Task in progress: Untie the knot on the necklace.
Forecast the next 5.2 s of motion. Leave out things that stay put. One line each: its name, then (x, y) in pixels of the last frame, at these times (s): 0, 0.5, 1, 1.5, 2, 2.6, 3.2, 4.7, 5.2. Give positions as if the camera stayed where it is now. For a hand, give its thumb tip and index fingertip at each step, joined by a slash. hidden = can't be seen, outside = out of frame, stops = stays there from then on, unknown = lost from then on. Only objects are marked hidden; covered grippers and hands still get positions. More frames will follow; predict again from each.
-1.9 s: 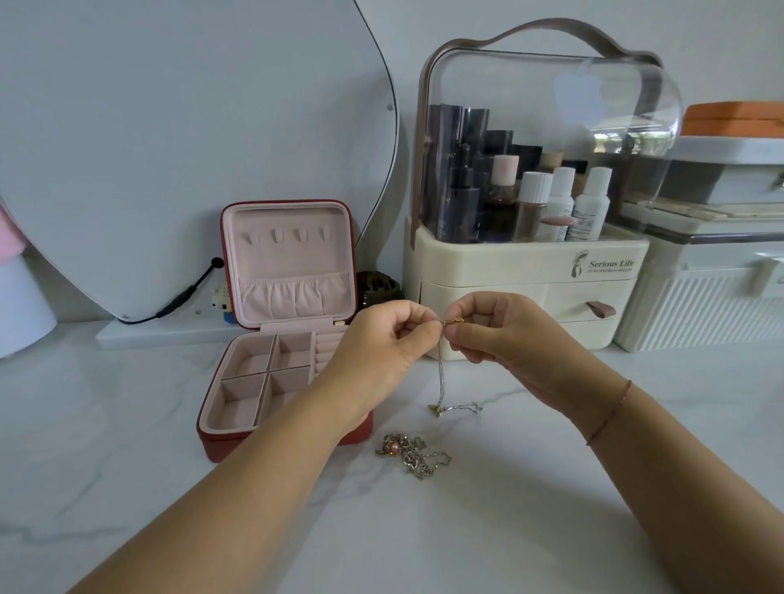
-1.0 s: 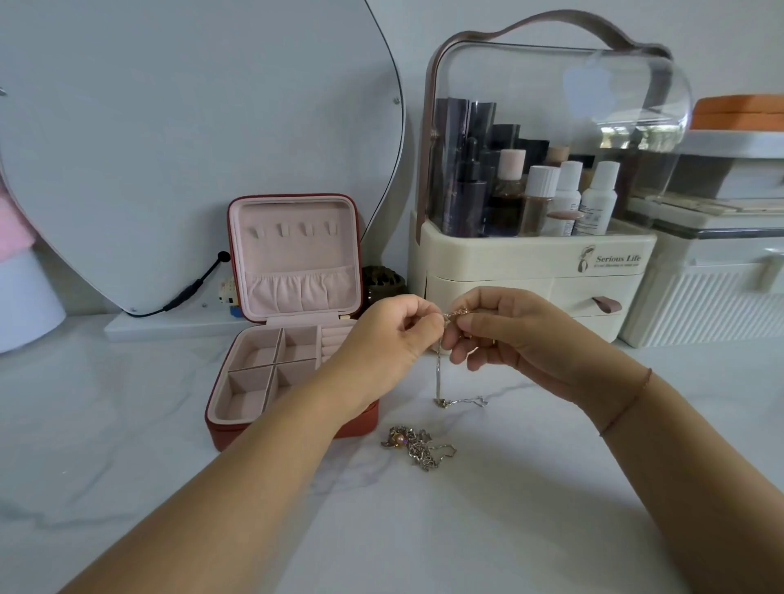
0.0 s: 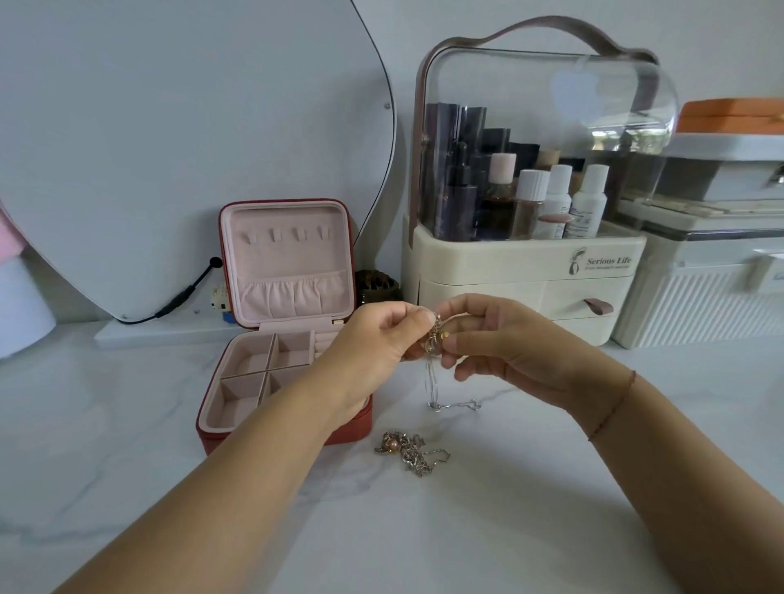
thin knotted chain necklace: (432, 358) (431, 358) (398, 392) (442, 377) (438, 374) (435, 377) (428, 356) (463, 310) (449, 309)
left hand: (431, 315)/(443, 328) (433, 322)/(449, 339) (436, 313)/(448, 328) (454, 332)/(450, 325) (449, 330)/(446, 334) (439, 325)/(439, 325) (411, 313)/(415, 319) (428, 329)/(426, 338) (401, 306)/(404, 324)
right hand: (440, 348)/(429, 325) (446, 326)/(443, 332) (458, 313)/(443, 313) (459, 317)/(443, 315) (453, 321)/(443, 316) (438, 330)/(440, 334) (481, 294)/(492, 299) (510, 254)/(508, 265) (503, 260)/(499, 270)

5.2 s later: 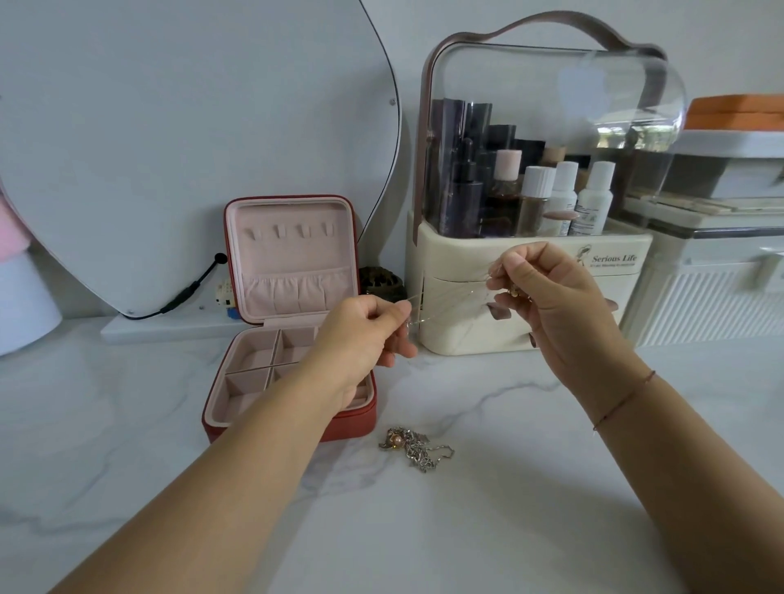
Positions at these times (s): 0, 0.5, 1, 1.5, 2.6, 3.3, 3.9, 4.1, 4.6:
thin knotted chain necklace: (453, 306) (450, 299) (439, 295) (471, 332) (451, 358) (441, 350) (459, 302) (456, 298) (460, 304)
left hand: (406, 303)/(408, 321) (391, 300)/(399, 314) (382, 287)/(390, 305) (434, 317)/(432, 312) (457, 319)/(458, 328) (440, 312)/(458, 326) (404, 287)/(413, 292) (385, 275)/(393, 277) (410, 291)/(426, 303)
right hand: (508, 257)/(504, 266) (506, 255)/(506, 267) (491, 261)/(491, 263) (493, 264)/(502, 268) (454, 300)/(446, 297) (476, 285)/(476, 286) (504, 274)/(512, 271) (516, 276)/(514, 271) (516, 266)/(510, 260)

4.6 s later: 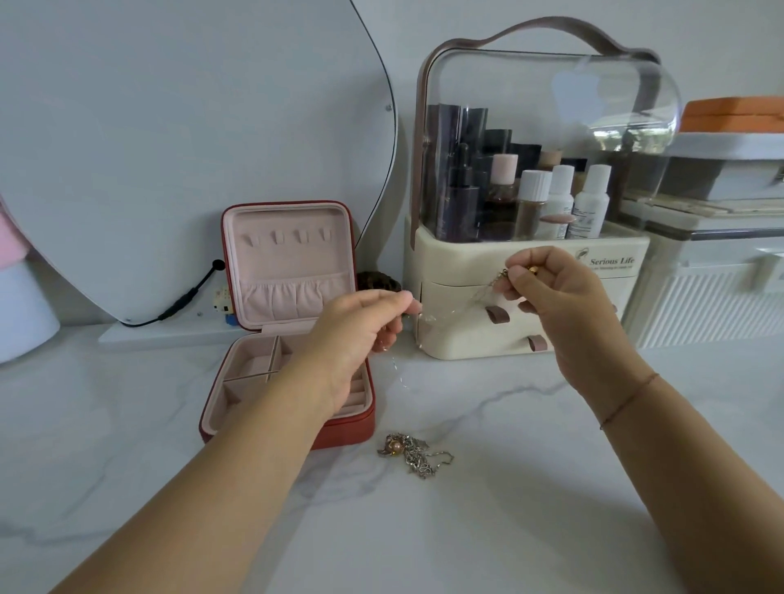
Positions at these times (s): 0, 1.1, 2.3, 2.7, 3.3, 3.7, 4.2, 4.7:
thin knotted chain necklace: (458, 309) (441, 351) (454, 352) (451, 355) (442, 357) (438, 360) (445, 360) (439, 360)
left hand: (407, 295)/(423, 308) (439, 320)/(447, 319) (446, 317)/(451, 312) (455, 320)/(458, 321) (442, 319)/(448, 330) (451, 321)/(458, 327) (448, 326)/(454, 325) (443, 328)/(448, 334)
right hand: (513, 270)/(508, 264) (445, 316)/(435, 302) (453, 307)/(449, 303) (446, 311)/(442, 309) (447, 315)/(448, 310) (452, 306)/(453, 308) (454, 308)/(453, 311) (452, 314)/(448, 320)

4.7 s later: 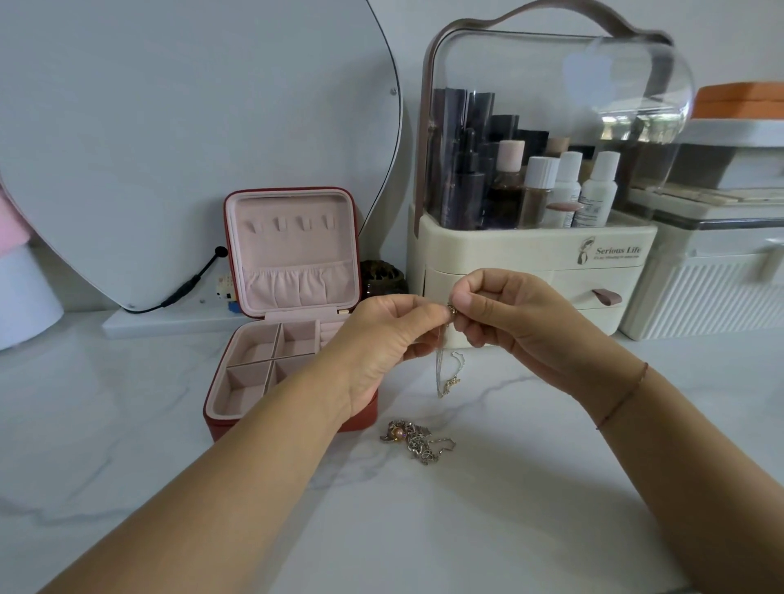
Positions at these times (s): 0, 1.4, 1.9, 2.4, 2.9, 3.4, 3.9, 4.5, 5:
thin knotted chain necklace: (442, 348) (452, 348) (443, 350) (443, 352) (446, 349) (459, 333) (449, 334) (457, 341) (452, 350)
left hand: (447, 315)/(452, 321) (460, 318)/(457, 310) (446, 314)/(451, 314) (445, 310)/(448, 307) (436, 299)/(456, 305) (453, 305)/(455, 303) (451, 308)/(447, 311) (452, 317)/(458, 319) (455, 318)/(459, 320)
right hand: (457, 301)/(452, 308) (462, 295)/(454, 295) (450, 323)/(442, 307) (447, 309)/(459, 330) (456, 308)/(457, 316) (462, 299)/(441, 293) (447, 296)/(422, 290) (452, 298)/(430, 304) (450, 292)/(425, 306)

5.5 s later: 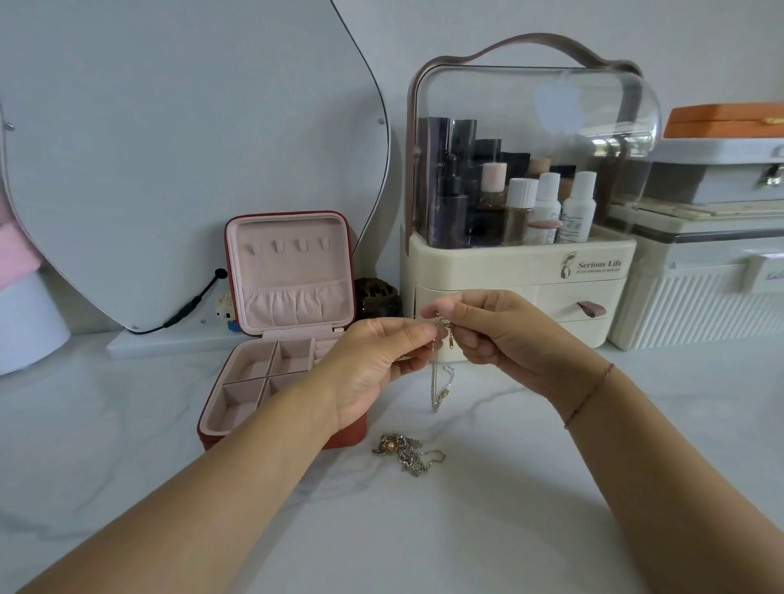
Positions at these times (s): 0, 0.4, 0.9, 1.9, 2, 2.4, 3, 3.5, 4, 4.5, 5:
left hand: (432, 331)/(444, 331) (436, 332)/(441, 333) (443, 340)/(444, 336) (438, 336)/(446, 338) (436, 335)/(446, 339) (429, 332)/(433, 339) (418, 327)/(432, 335) (425, 329)/(433, 328) (419, 322)/(430, 330) (418, 330)/(430, 337) (413, 321)/(425, 334)
right hand: (441, 306)/(421, 316) (440, 308)/(422, 321) (439, 306)/(420, 317) (438, 303)/(419, 315) (438, 304)/(418, 316) (434, 312)/(416, 324) (428, 328)/(426, 331) (426, 327)/(429, 333) (423, 327)/(425, 337) (425, 330)/(436, 332) (417, 342)/(425, 337)

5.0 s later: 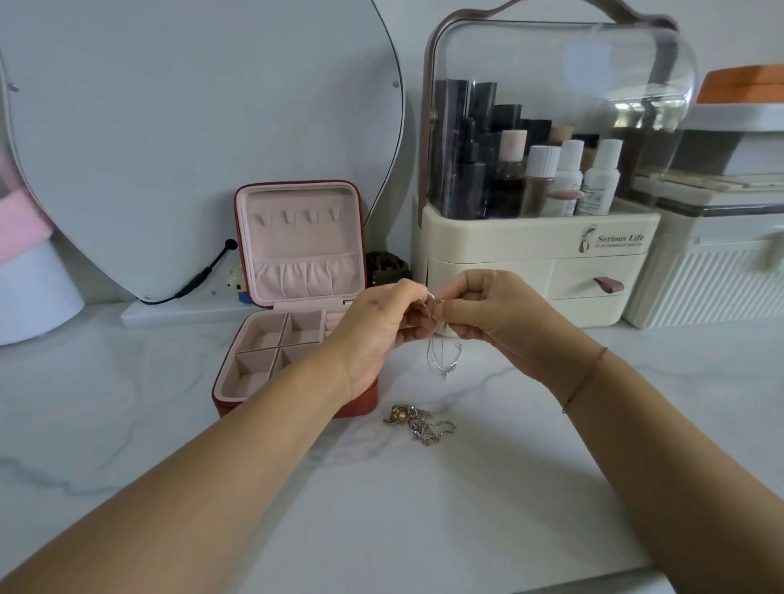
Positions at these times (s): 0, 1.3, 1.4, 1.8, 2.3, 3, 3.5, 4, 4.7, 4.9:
thin knotted chain necklace: (436, 336) (435, 270) (437, 269) (436, 272) (441, 263) (447, 267) (465, 277) (489, 267) (447, 334) (447, 336)
left hand: (426, 293)/(438, 306) (367, 245)/(379, 257) (368, 246)/(380, 256) (370, 243)/(384, 258) (366, 240)/(374, 261) (390, 262)/(392, 268) (403, 288)/(409, 277) (386, 272)/(403, 281) (454, 301)/(460, 293) (453, 298)/(459, 298)
right hand: (430, 314)/(438, 309) (493, 268)/(494, 274) (497, 259)/(495, 264) (498, 256)/(498, 263) (502, 243)/(507, 251) (507, 234)/(518, 241) (526, 230)/(518, 231) (545, 213)/(542, 218) (451, 265)/(443, 280) (446, 263)/(441, 281)

